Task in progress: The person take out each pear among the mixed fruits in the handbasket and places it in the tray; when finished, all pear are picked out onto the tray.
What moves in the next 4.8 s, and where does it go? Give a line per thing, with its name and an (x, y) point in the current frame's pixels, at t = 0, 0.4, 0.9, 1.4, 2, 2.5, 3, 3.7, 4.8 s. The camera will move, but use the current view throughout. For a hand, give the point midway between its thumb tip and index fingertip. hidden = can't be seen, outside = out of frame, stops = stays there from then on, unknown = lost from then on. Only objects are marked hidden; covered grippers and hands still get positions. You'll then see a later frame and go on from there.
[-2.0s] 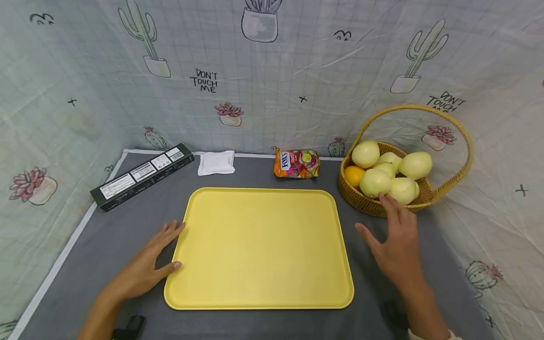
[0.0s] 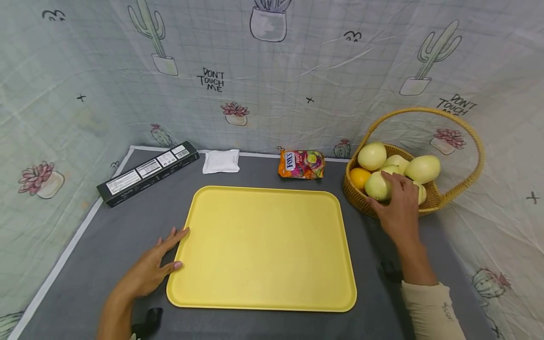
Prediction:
pale green pear: (378, 185) (373, 186) (350, 190) (329, 201) (326, 204) (328, 203) (324, 199) stops
right hand: (375, 186) (371, 187) (347, 193) (327, 203) (322, 205) (326, 205) (327, 204) (346, 178) (367, 149)

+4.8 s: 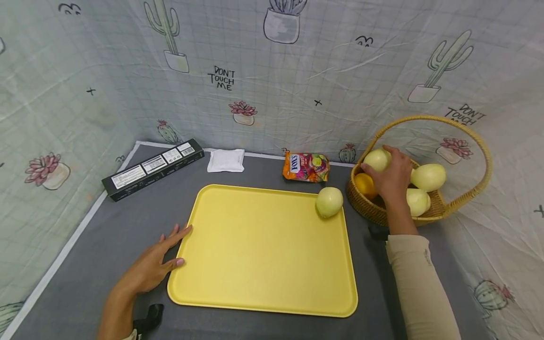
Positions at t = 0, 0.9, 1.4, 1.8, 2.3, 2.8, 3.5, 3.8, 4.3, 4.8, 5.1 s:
pale green pear: (377, 161) (374, 162) (352, 170) (327, 181) (304, 193) (293, 202) (294, 204) (294, 207) stops
right hand: (374, 154) (372, 155) (350, 165) (323, 178) (300, 191) (287, 201) (290, 203) (291, 206) (293, 204) (325, 191) (355, 188)

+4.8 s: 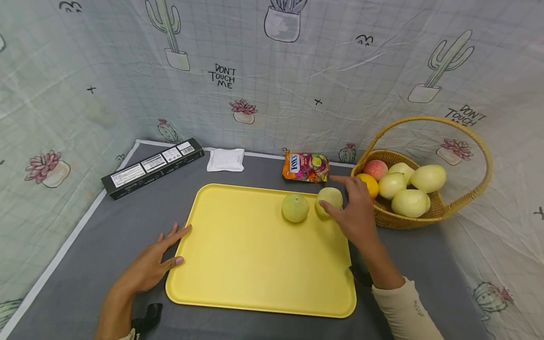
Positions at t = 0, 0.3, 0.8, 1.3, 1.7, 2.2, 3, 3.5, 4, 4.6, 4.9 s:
pale green pear: (410, 203) (410, 203) (410, 203) (409, 202) (409, 202) (406, 197) (336, 189) (296, 191) (273, 191) (264, 197) (265, 199)
right hand: (325, 191) (355, 188) (397, 193) (411, 197) (410, 197) (407, 193) (333, 187) (291, 191) (267, 193) (258, 198) (259, 200)

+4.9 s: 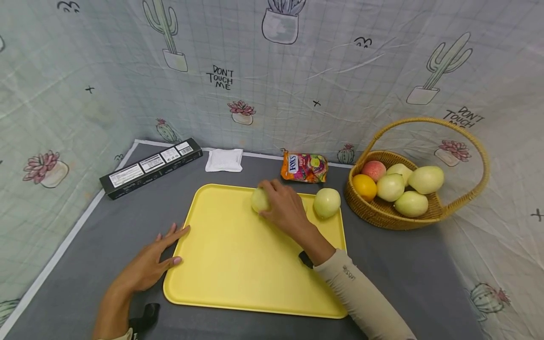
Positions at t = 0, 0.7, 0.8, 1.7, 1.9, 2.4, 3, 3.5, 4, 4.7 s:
pale green pear: (390, 187) (390, 187) (390, 187) (390, 187) (390, 187) (389, 186) (389, 185) (389, 184) (393, 181) (380, 181)
right hand: (257, 201) (265, 198) (271, 194) (357, 176) (378, 176) (388, 177) (390, 178) (391, 177) (395, 175) (382, 179)

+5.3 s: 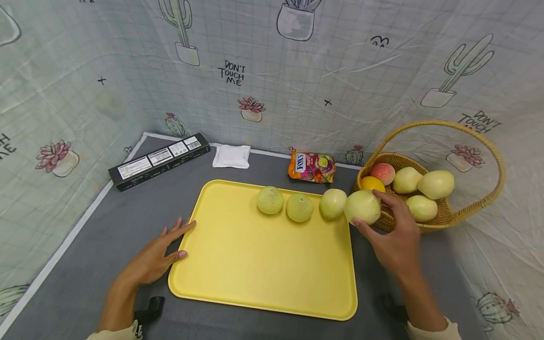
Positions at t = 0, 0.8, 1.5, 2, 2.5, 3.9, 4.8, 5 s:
pale green pear: (362, 208) (336, 237) (337, 242) stops
right hand: (364, 207) (333, 236) (332, 242) (335, 239) (376, 203) (434, 171) (441, 175) (440, 174)

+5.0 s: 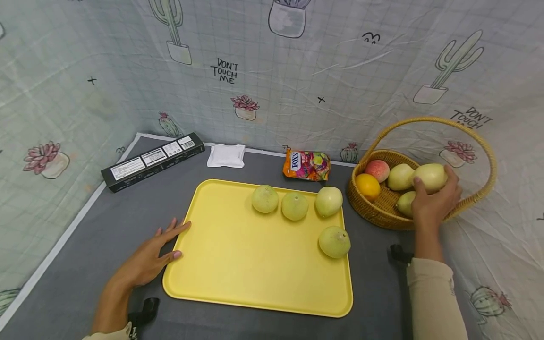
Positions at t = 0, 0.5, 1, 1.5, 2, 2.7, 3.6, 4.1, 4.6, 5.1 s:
pale green pear: (429, 177) (419, 172) (405, 173) (368, 186) (332, 206) (302, 230) (295, 238) stops
right hand: (434, 170) (422, 168) (407, 172) (370, 188) (331, 209) (298, 233) (292, 242) (293, 240) (319, 216) (367, 196)

